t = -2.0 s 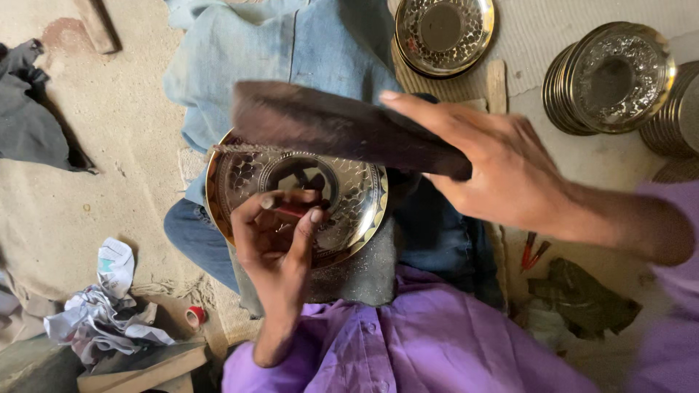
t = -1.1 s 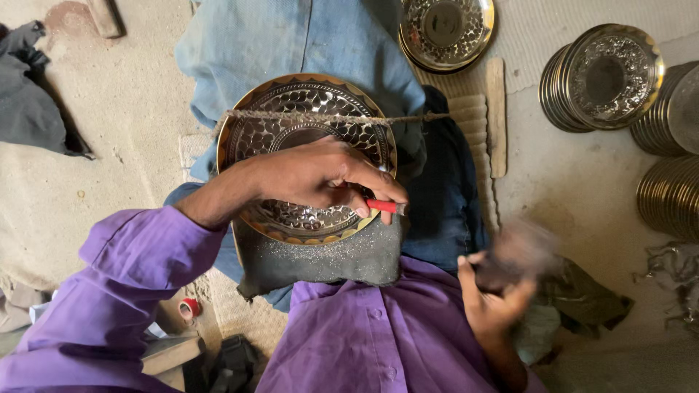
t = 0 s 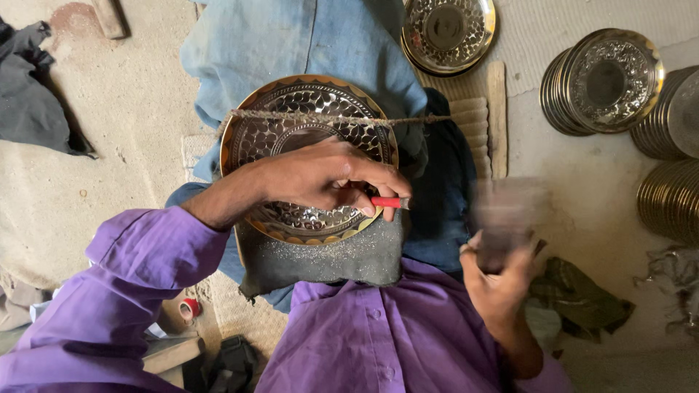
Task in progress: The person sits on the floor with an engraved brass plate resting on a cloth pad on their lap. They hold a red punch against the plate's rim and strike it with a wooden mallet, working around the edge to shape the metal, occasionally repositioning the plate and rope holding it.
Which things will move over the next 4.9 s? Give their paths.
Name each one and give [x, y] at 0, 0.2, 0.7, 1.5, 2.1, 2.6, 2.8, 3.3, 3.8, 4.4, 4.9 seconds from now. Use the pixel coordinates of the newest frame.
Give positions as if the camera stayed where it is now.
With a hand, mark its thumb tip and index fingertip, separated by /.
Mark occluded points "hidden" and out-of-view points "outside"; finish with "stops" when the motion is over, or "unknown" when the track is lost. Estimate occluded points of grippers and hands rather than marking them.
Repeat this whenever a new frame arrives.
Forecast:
red-handled metal punch: [389, 202] [390, 201] [391, 202] [397, 204] [370, 150] [364, 149] [362, 143] [383, 142] [398, 152] stops
dark wooden mallet: [503, 224] [501, 220] [465, 217] [515, 223] [510, 186] [517, 164] [523, 169] [530, 180] [550, 159] [570, 93] [467, 114]
left hand: [367, 206]/[413, 193] [365, 208]/[414, 194] [352, 201]/[411, 194] [357, 202]/[417, 199] [372, 175]/[375, 132] [373, 169]/[370, 125] [366, 166]/[363, 123] [386, 166]/[395, 120] [398, 171]/[409, 126] [399, 172]/[412, 126] [400, 172]/[414, 130]
right hand: [473, 242]/[501, 225] [470, 239]/[488, 230] [473, 249]/[500, 221] [474, 238]/[498, 218] [442, 215]/[457, 208] [466, 212]/[490, 197] [464, 214]/[485, 201] [466, 224]/[489, 210] [491, 210]/[523, 182] [524, 162]/[592, 88] [505, 162]/[513, 100]

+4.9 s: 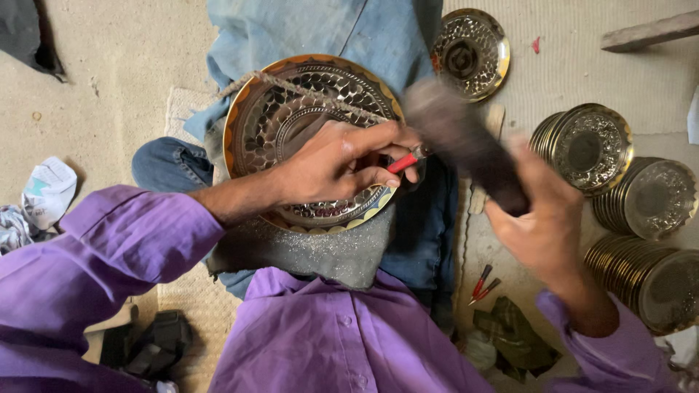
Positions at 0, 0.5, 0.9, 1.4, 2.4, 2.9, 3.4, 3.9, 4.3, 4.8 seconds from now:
red-handled metal punch: [403, 163] [404, 164] [405, 166] [404, 165] [407, 160] [402, 158] [408, 175] [409, 180] stops
dark wooden mallet: [467, 145] [522, 120] [534, 118] [468, 151] [614, 159] [520, 202] [572, 221] [485, 190] [477, 186] [556, 177]
left hand: [395, 183]/[419, 145] [396, 184]/[422, 144] [398, 187]/[424, 145] [395, 186]/[425, 146] [401, 179]/[423, 146] [389, 173]/[418, 138] [391, 189]/[432, 163] [395, 195]/[432, 177] [393, 191]/[430, 179] [388, 186]/[435, 173]
right hand: [489, 198]/[513, 143] [488, 187]/[523, 133] [491, 189]/[541, 127] [499, 187]/[504, 140] [524, 182]/[571, 147] [440, 215]/[468, 204] [478, 242]/[522, 227] [476, 234]/[502, 213] [481, 227]/[521, 197] [479, 222]/[504, 206]

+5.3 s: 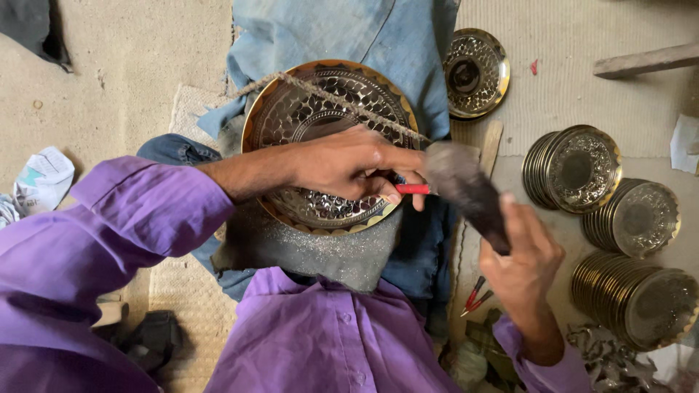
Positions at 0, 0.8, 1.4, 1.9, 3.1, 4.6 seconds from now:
red-handled metal punch: [412, 189] [408, 174] [407, 194] [408, 193] [407, 191] [313, 192]
dark wooden mallet: [470, 196] [524, 199] [504, 226] [482, 206] [464, 204] [365, 161]
left hand: [392, 192]/[441, 182] [391, 185]/[432, 166] [391, 202]/[432, 188] [386, 198]/[430, 188] [374, 189]/[427, 189] [325, 201]/[302, 183]
right hand: [485, 234]/[514, 206] [467, 235]/[535, 202] [476, 244]/[511, 232] [464, 236]/[499, 213] [480, 236]/[502, 213] [432, 201]/[415, 135]

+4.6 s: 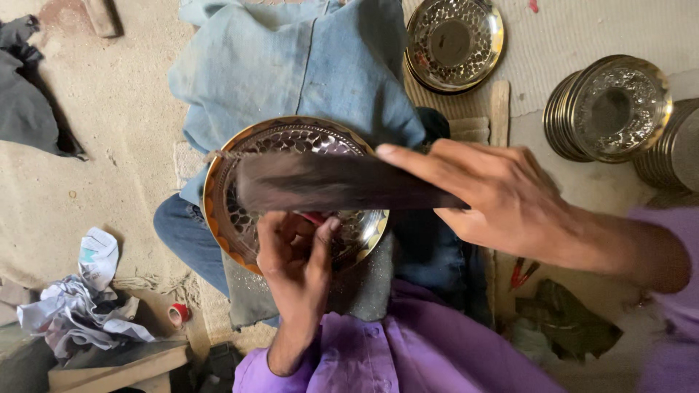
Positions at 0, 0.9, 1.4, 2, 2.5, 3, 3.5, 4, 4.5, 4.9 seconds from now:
dark wooden mallet: [349, 182] [311, 166] [336, 184] [339, 176] [338, 182] [349, 170] [315, 150] [331, 151] [356, 178] [362, 180]
left hand: [328, 222]/[301, 211] [331, 229]/[313, 214] [334, 229]/[316, 217] [336, 230]/[319, 215] [338, 230]/[320, 211] [330, 234]/[302, 216] [331, 233]/[308, 213] [332, 232]/[309, 213] [335, 233]/[313, 214] [338, 233]/[315, 218]
right hand: [433, 201]/[389, 147] [432, 175]/[337, 150] [443, 181]/[347, 143] [437, 176]/[342, 137] [447, 177]/[352, 146] [460, 172]/[351, 144] [443, 177]/[354, 140] [453, 186]/[341, 144] [457, 187]/[351, 130] [466, 184]/[364, 138]

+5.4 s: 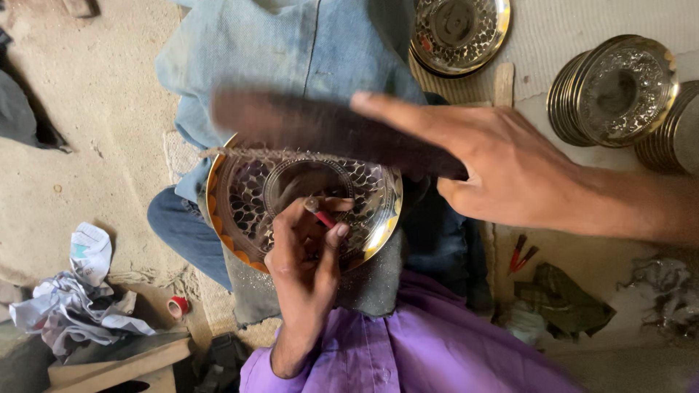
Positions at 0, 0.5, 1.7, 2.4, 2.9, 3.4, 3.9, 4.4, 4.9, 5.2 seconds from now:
red-handled metal punch: [323, 217] [322, 219] [414, 188] [421, 211] [423, 208] [423, 208] [420, 208] [424, 207] [422, 205] [424, 199]
dark wooden mallet: [341, 131] [365, 174] [543, 199] [596, 221] [666, 259] [574, 196] [506, 198] [577, 189] [507, 191] [560, 176]
left hand: [341, 227]/[318, 200] [337, 227]/[315, 216] [407, 208]/[440, 167] [408, 230]/[451, 202] [409, 227]/[456, 199] [408, 229]/[456, 200] [408, 229]/[456, 201] [410, 227]/[457, 200] [409, 225]/[456, 200] [411, 219]/[448, 194]
right hand: [446, 167]/[350, 117] [467, 176]/[361, 131] [469, 236]/[504, 201] [517, 245]/[581, 218] [542, 247]/[648, 236] [520, 231]/[596, 195] [526, 228]/[564, 199] [526, 225]/[586, 184] [533, 226]/[565, 189] [535, 213]/[581, 168]

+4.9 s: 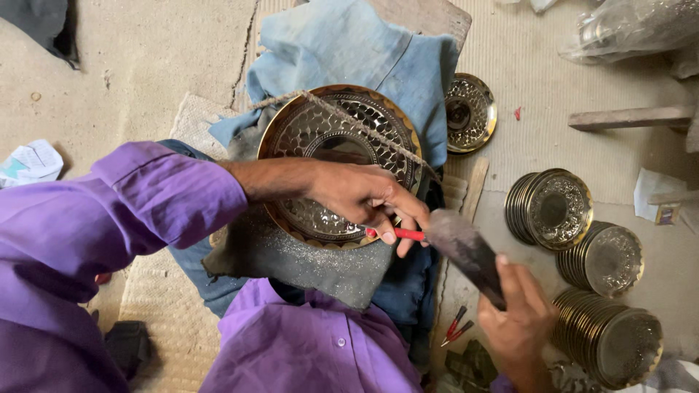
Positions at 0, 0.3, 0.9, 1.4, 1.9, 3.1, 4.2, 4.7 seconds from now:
red-handled metal punch: [406, 234] [410, 228] [386, 178] [349, 196] [355, 204] [354, 201] [364, 202] [335, 183]
dark wooden mallet: [467, 254] [509, 254] [500, 263] [442, 192] [543, 163] [394, 176] [435, 148] [451, 169]
left hand: [391, 247]/[435, 237] [394, 243]/[430, 231] [382, 200]/[402, 166] [356, 216]/[351, 176] [354, 220]/[360, 186] [359, 214]/[359, 185] [364, 216]/[365, 187] [348, 202]/[341, 164]
right hand: [480, 293]/[514, 261] [483, 283]/[527, 250] [436, 273]/[465, 263] [421, 243]/[445, 211] [459, 206]/[492, 170] [457, 219]/[439, 153] [468, 219]/[444, 160] [436, 227]/[463, 188]

